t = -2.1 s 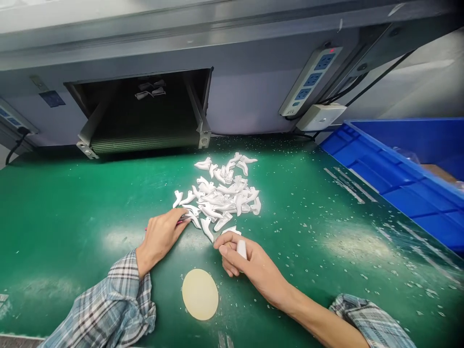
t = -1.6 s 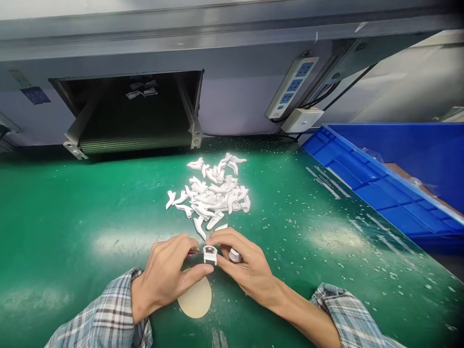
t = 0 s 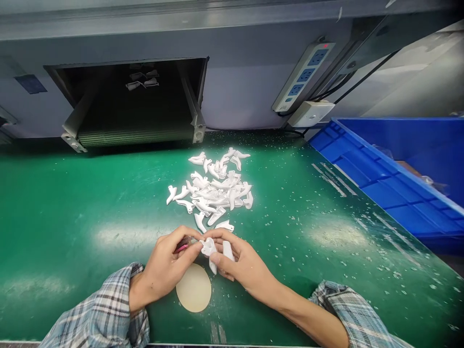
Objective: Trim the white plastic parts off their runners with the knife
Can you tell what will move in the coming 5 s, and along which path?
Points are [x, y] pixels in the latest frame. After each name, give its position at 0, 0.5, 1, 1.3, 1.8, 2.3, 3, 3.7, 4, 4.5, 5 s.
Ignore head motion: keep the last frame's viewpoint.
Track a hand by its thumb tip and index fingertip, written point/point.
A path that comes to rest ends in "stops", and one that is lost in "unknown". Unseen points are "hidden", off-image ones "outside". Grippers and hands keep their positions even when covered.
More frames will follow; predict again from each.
pink-handled knife: [183, 247] [167, 246] [167, 249] [172, 247] [199, 248] [197, 245] [178, 239] [193, 239] [172, 247] [174, 232] [173, 215]
white plastic part: [228, 251] [227, 244] [228, 247] [225, 242] [226, 251] [226, 252] [223, 258] [226, 254] [228, 253] [229, 252] [234, 252]
white plastic part: [210, 251] [214, 249] [214, 252] [213, 247] [216, 238] [216, 241] [204, 245] [209, 244] [210, 248] [214, 244] [225, 257]
white plastic part: [171, 194] [171, 194] [171, 194] [171, 194] [171, 194] [171, 194] [171, 194] [171, 194] [171, 194] [171, 194] [181, 208]
left hand: [197, 243]/[200, 239] [203, 248]/[184, 252] [203, 248]/[184, 254] [203, 251]/[188, 256] [202, 250]/[207, 247] [199, 246]/[202, 242] [195, 236]/[199, 233] [211, 262]/[194, 247] [211, 263]/[191, 254] [186, 231]/[180, 236] [176, 216]/[178, 211]
right hand: [208, 254]/[204, 243] [210, 244]/[214, 247] [209, 246]/[215, 250] [211, 240]/[212, 245] [220, 227]/[215, 240] [218, 227]/[216, 247] [216, 235]/[202, 237] [213, 238]/[201, 237] [215, 243]/[204, 243] [218, 239]/[205, 234] [215, 237]/[205, 231]

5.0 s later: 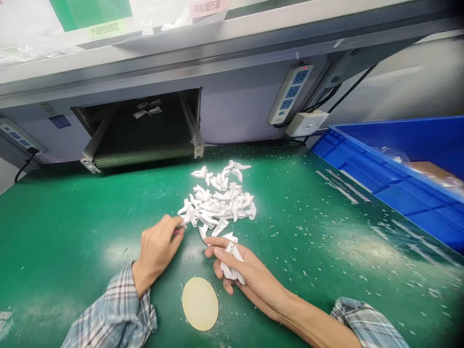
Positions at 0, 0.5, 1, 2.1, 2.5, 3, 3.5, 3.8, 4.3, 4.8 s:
pink-handled knife: [178, 227] [196, 260] [202, 271] [186, 259] [176, 257] [173, 258] [194, 255] [201, 256] [202, 258] [185, 246]
white plastic part: [236, 263] [244, 265] [244, 270] [238, 265] [240, 258] [240, 259] [239, 259] [240, 265] stops
white plastic part: [228, 268] [235, 259] [235, 265] [226, 261] [228, 256] [228, 257] [231, 270] [231, 263] [230, 265] [229, 268]
white plastic part: [184, 220] [220, 258] [217, 265] [212, 261] [216, 258] [216, 260] [217, 253] [220, 248] [218, 250] [215, 251]
left hand: [181, 228]/[183, 224] [206, 265]/[203, 263] [215, 273]/[199, 279] [201, 254]/[204, 253] [205, 260]/[191, 261] [207, 260]/[188, 264] [200, 256]/[197, 261] [204, 257]/[210, 253] [204, 258]/[209, 253] [195, 249]/[192, 245]
right hand: [216, 248]/[208, 242] [214, 259]/[211, 250] [219, 263]/[212, 256] [209, 265]/[207, 254] [212, 257]/[214, 254] [212, 258]/[216, 258] [219, 244]/[214, 257] [224, 237]/[217, 248] [221, 239]/[215, 251] [218, 243]/[211, 252]

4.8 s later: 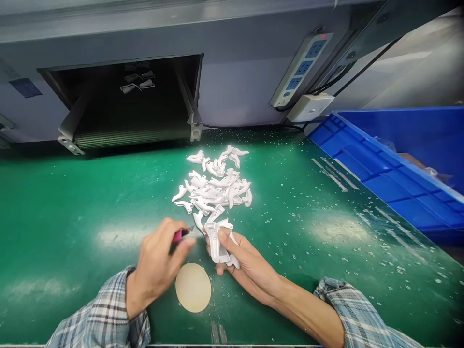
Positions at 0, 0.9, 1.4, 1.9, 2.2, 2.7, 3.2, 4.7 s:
pink-handled knife: [180, 235] [191, 242] [193, 241] [188, 263] [174, 218] [179, 236] [194, 256] [197, 257]
white plastic part: [234, 253] [232, 255] [232, 252] [234, 246] [236, 254] [233, 243] [241, 254] [238, 258]
white plastic part: [225, 256] [221, 260] [222, 252] [222, 242] [226, 246] [222, 237] [229, 254] [226, 258]
white plastic part: [213, 241] [209, 242] [208, 245] [208, 249] [216, 241] hidden hidden hidden
white plastic part: [184, 205] [184, 205] [184, 205] [184, 205] [184, 205] [204, 228] [217, 253] [215, 255]
left hand: [190, 237]/[187, 233] [197, 247]/[190, 248] [211, 260]/[188, 252] [207, 262]/[183, 272] [179, 218]/[182, 209] [194, 231]/[192, 230] [209, 258]/[190, 262] [209, 259]/[195, 263]
right hand: [215, 231]/[207, 239] [215, 239]/[201, 230] [213, 241]/[203, 238] [214, 246]/[202, 241] [222, 230]/[211, 226] [208, 244]/[203, 229] [216, 251]/[209, 242] [214, 252]/[208, 246]

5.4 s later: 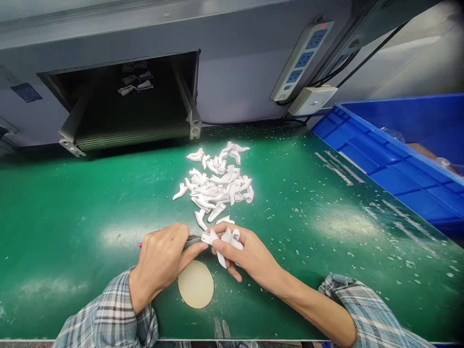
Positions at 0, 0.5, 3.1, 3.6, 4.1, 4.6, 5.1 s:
pink-handled knife: [171, 242] [168, 243] hidden [157, 190] [168, 191] [176, 206] [203, 246]
white plastic part: [181, 191] [181, 191] [181, 191] [181, 191] [181, 191] [189, 210] [216, 242]
right hand: [211, 239]/[208, 238] [210, 241]/[210, 241] outside unknown

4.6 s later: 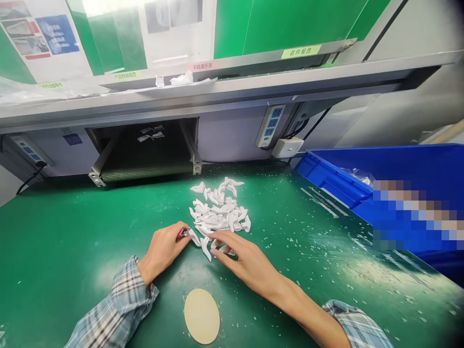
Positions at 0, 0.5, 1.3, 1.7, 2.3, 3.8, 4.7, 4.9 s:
pink-handled knife: [182, 233] [207, 268] [206, 268] [204, 279] [204, 279] [176, 266] [178, 266] [199, 257]
white plastic part: [194, 237] [218, 260] [218, 259] [215, 268] [216, 267] [215, 262] [213, 257] [215, 251]
left hand: [191, 237]/[190, 234] [201, 263]/[206, 273] [201, 265]/[201, 280] [214, 282]/[204, 287] [214, 280]/[197, 289] [206, 266]/[192, 268] [206, 267]/[195, 274] [199, 262]/[204, 258]
right hand: [214, 252]/[207, 237] [219, 261]/[212, 254] [221, 261]/[213, 255] [218, 267]/[211, 261] [219, 268]/[211, 259] [211, 268]/[209, 256] [214, 260]/[208, 252] [219, 249]/[208, 248]

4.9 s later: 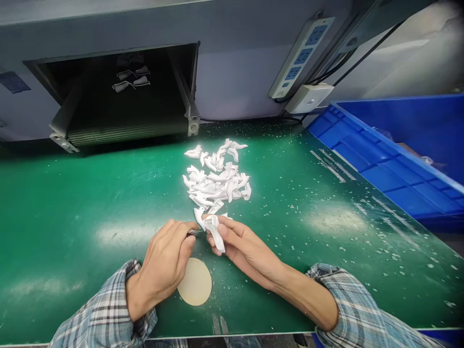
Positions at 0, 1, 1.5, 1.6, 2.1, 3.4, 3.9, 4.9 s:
pink-handled knife: [192, 232] [201, 237] [184, 225] [185, 233] [176, 242] [170, 247] [182, 254] [185, 246]
white plastic part: [214, 232] [214, 233] [214, 235] [211, 237] [203, 244] [208, 245] [210, 238] [234, 245]
white plastic part: [199, 216] [199, 216] [199, 216] [199, 216] [199, 216] [199, 216] [199, 216] [214, 243]
left hand: [193, 238]/[198, 232] [199, 242]/[204, 232] [181, 230]/[184, 219] [189, 235]/[190, 227] [191, 234]/[200, 225] [211, 261]/[189, 253] [202, 252]/[179, 264] [211, 253]/[205, 234]
right hand: [217, 225]/[203, 222] [217, 223]/[204, 218] [213, 226]/[205, 233] [214, 225]/[206, 232] [211, 235]/[199, 232] [213, 240]/[200, 234] [217, 232]/[205, 230] [206, 245]/[201, 239]

